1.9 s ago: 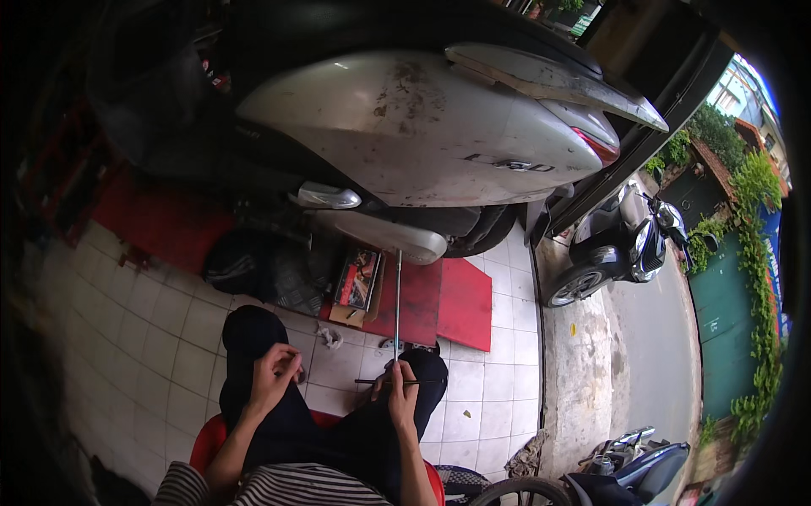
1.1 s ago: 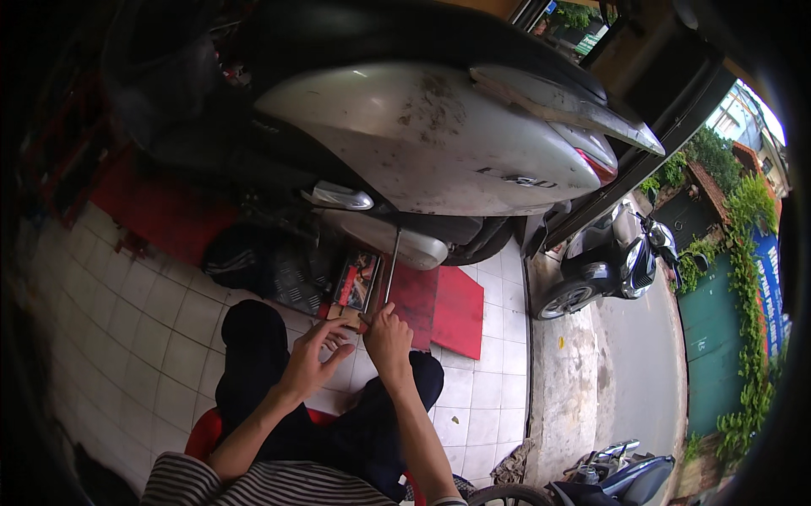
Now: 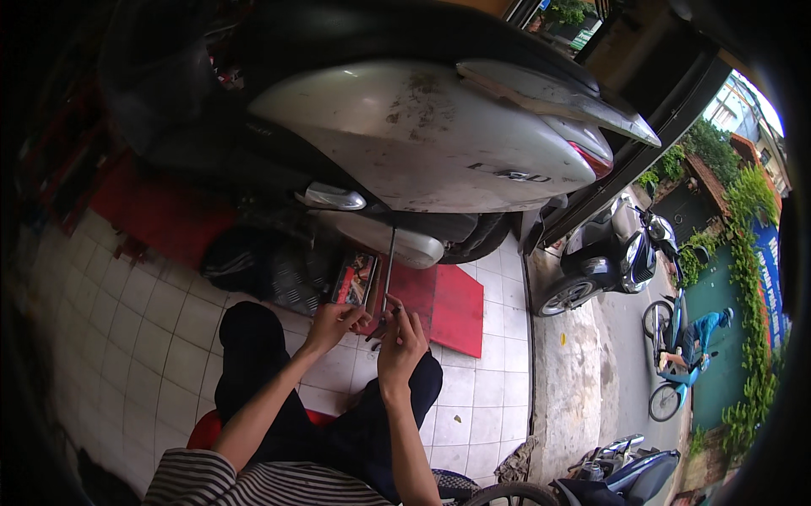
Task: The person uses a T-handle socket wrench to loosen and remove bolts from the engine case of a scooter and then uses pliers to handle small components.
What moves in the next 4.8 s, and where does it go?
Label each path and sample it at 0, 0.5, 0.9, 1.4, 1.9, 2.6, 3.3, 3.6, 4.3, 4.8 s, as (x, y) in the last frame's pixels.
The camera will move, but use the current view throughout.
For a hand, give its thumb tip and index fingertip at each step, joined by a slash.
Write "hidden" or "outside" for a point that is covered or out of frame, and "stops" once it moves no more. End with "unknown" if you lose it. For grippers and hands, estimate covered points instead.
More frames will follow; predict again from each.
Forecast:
left hand: (365, 308)/(367, 320) (384, 305)/(382, 308) (382, 304)/(381, 306) (389, 302)/(387, 304) (381, 316)/(374, 315) (395, 314)/(389, 314) (382, 310)/(378, 310) (384, 307)/(383, 307) (383, 298)/(382, 301) (389, 300)/(385, 305)
right hand: (393, 314)/(393, 298) (342, 345)/(351, 324) (358, 343)/(383, 321) (399, 337)/(390, 328) (360, 348)/(372, 328) (411, 334)/(402, 326) (346, 345)/(355, 320) (347, 348)/(356, 327) (338, 345)/(360, 318) (360, 339)/(365, 320)

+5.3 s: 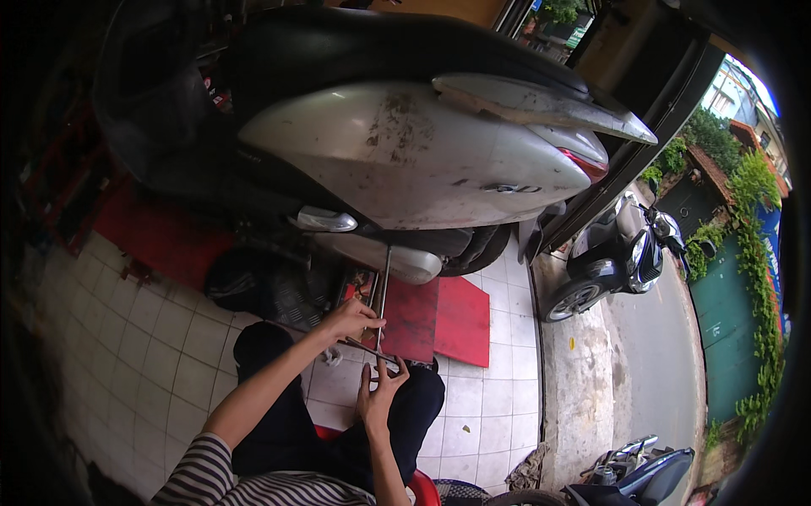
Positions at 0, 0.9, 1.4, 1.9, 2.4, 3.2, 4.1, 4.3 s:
T-handle socket wrench: (383, 301) (380, 301) (385, 300) (378, 303) (378, 310) (371, 354) (384, 352) (377, 349)
left hand: (383, 324)/(381, 326) (382, 320)/(382, 322) (387, 315)/(387, 317) (380, 317)/(381, 314) (378, 325)/(381, 330) (364, 308)/(361, 307) (383, 264)/(380, 243) (388, 256)/(381, 244)
right hand: (368, 367)/(379, 348) (354, 371)/(387, 351) (350, 371)/(378, 355) (333, 381)/(346, 352) (375, 399)/(397, 377) (383, 405)/(371, 405) (389, 401)/(380, 402) (387, 399)/(378, 402)

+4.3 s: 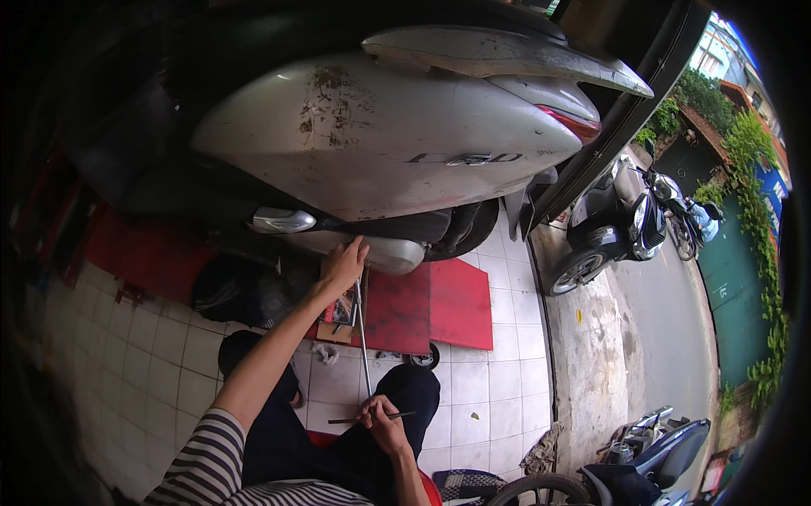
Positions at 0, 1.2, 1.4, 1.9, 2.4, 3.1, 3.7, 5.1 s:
T-handle socket wrench: (364, 350) (370, 353) (376, 340) (355, 306) (361, 301) (359, 302) (359, 300) (365, 302)
left hand: (367, 248)/(360, 236) (359, 255)/(357, 252) (350, 328)/(353, 328) (350, 334)/(353, 333) (348, 327)/(353, 334) (365, 320)/(361, 319) (360, 314)/(361, 316) (366, 328)/(369, 328)
right hand: (378, 402)/(369, 406) (384, 401)/(373, 404) (380, 390)/(367, 393) (359, 348)/(348, 346) (357, 336)/(350, 331) (319, 385)/(347, 348) (343, 377)/(356, 357) (350, 383)/(375, 364)

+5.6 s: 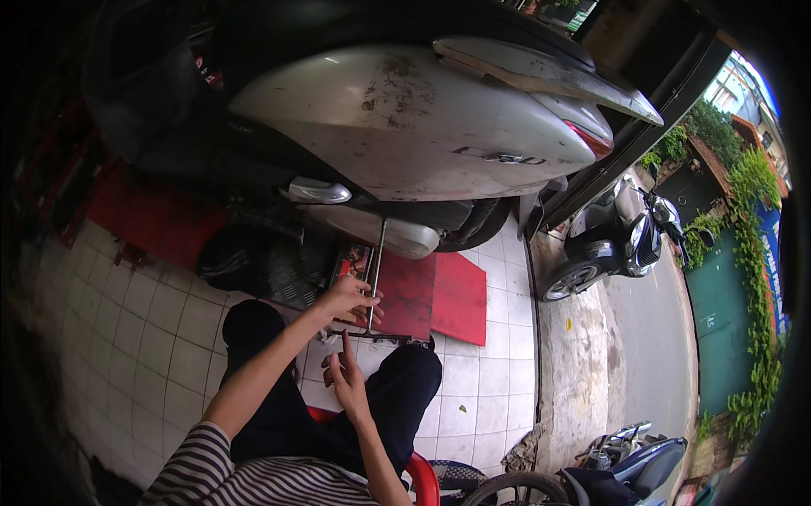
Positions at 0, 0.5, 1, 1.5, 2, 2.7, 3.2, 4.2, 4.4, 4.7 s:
T-handle socket wrench: (376, 278) (374, 277) (346, 323) (262, 348) (262, 342) (271, 341) stops
left hand: (377, 300)/(379, 300) (377, 296)/(381, 294) (347, 336)/(349, 335) (273, 377)/(270, 377) (277, 370)/(275, 368) (283, 368)/(282, 367) stops
right hand: (339, 355)/(353, 333) (338, 357)/(359, 336) (381, 391)/(382, 385) (376, 254)/(392, 231) (362, 239)/(378, 215) (364, 241)/(378, 216) (367, 237)/(381, 216) (375, 237)/(378, 220) (376, 228)/(379, 217) (381, 285)/(390, 274)

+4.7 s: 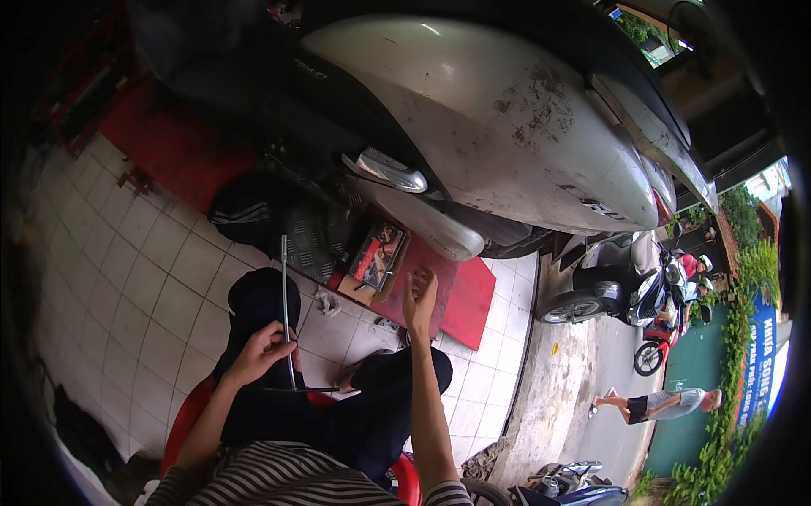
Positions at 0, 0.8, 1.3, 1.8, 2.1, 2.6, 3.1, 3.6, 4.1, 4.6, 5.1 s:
T-handle socket wrench: (285, 314) (369, 348) (469, 298) (469, 295) (468, 289) (471, 298) (472, 305) (472, 299) (467, 298) stops
left hand: (293, 347)/(292, 344) (371, 393)/(371, 381) (283, 350)/(285, 347) (297, 348)/(299, 345) (359, 360)/(355, 352) (457, 348)/(450, 346) (446, 350)/(441, 349) (459, 338)/(453, 340) (456, 337)/(452, 335) (454, 333)/(453, 333) (456, 330)/(456, 329)
right hand: (409, 275)/(420, 266) (367, 406)/(358, 390) (460, 332)/(454, 327) (460, 324)/(456, 322) (448, 319)/(458, 321) (448, 346)/(471, 337) (466, 359)/(459, 354) (468, 353)/(474, 352) (437, 362)/(434, 349) (438, 365)/(437, 350) (446, 366)/(456, 354)

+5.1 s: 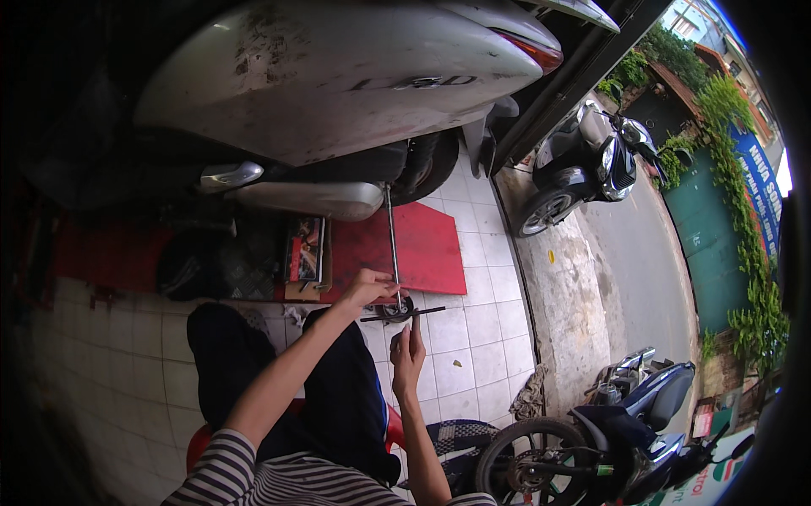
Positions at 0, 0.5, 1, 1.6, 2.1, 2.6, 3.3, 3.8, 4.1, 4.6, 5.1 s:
T-handle socket wrench: (394, 253) (394, 254) (395, 253) (392, 255) (392, 253) (392, 255) (393, 255) (391, 257) (374, 276) (207, 362) (210, 355)
left hand: (401, 287)/(403, 287) (402, 284)/(405, 283) (402, 284)/(408, 283) (397, 283)/(402, 280) (399, 282)/(404, 278) (399, 278)/(406, 275) (397, 276)/(404, 272) (397, 274)/(404, 269) (380, 286)/(385, 289) (219, 368)/(225, 370) (221, 366)/(227, 366)
right hand: (401, 328)/(412, 311) (385, 337)/(399, 314) (399, 333)/(403, 318) (396, 334)/(410, 317) (410, 331)/(421, 315) (395, 328)/(407, 308) (390, 330)/(402, 317) (383, 337)/(402, 319) (413, 344)/(418, 334) (398, 210)/(398, 215) (384, 217)/(392, 223)

